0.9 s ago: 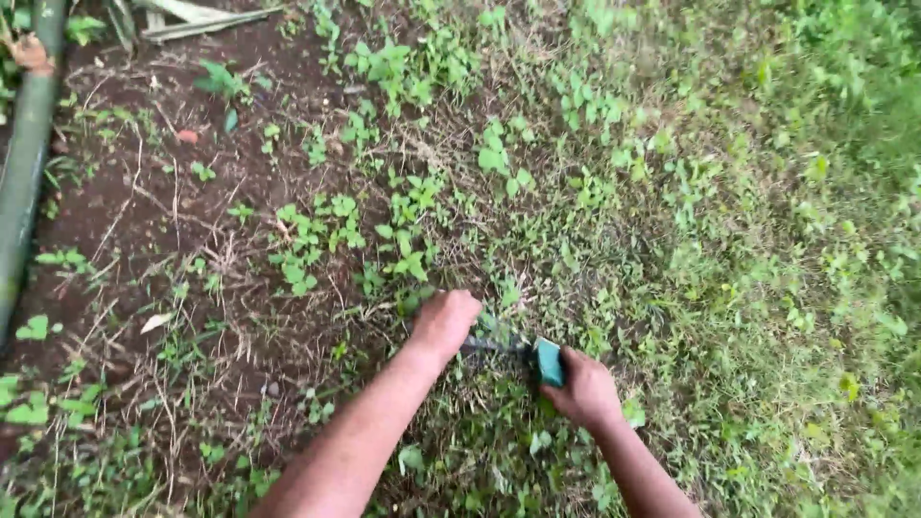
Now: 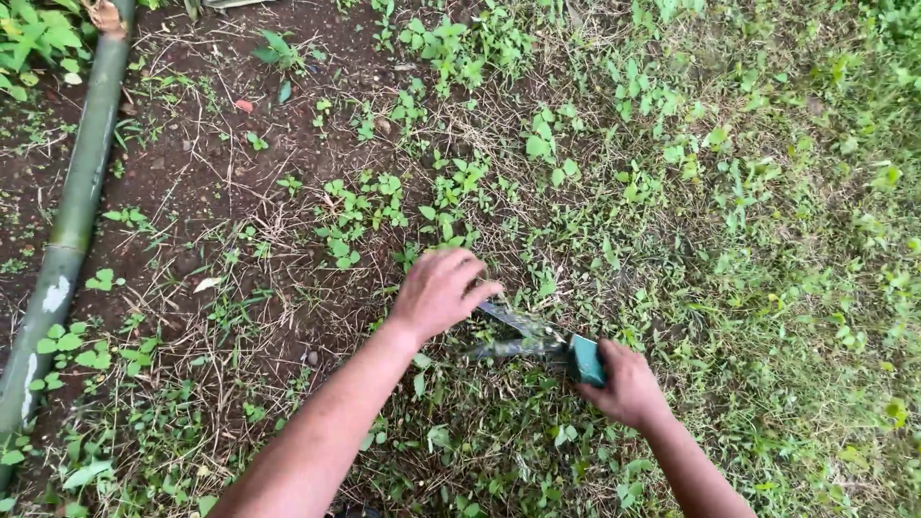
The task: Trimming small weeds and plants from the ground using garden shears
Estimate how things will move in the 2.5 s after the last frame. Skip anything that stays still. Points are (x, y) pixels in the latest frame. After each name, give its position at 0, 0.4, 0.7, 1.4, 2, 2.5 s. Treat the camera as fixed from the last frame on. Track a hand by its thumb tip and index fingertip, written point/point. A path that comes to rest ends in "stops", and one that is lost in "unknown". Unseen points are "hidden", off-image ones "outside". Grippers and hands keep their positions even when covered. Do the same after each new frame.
green-handled garden shears: (570, 353) (574, 333) (574, 315) (502, 273) (483, 265) (535, 248)
bunch of leafy weeds: hidden hidden (454, 250) (448, 242) (432, 239) (425, 179)
left hand: (501, 289)/(487, 267) (413, 276)/(463, 213) (440, 237)/(442, 249) (427, 234)/(438, 251) (418, 218)/(422, 240) (357, 214)/(351, 167)
right hand: (581, 386)/(591, 361) (577, 369)/(599, 352) (581, 347)/(599, 338) (506, 307)/(524, 289) (493, 303)/(507, 278) (544, 286)/(566, 269)

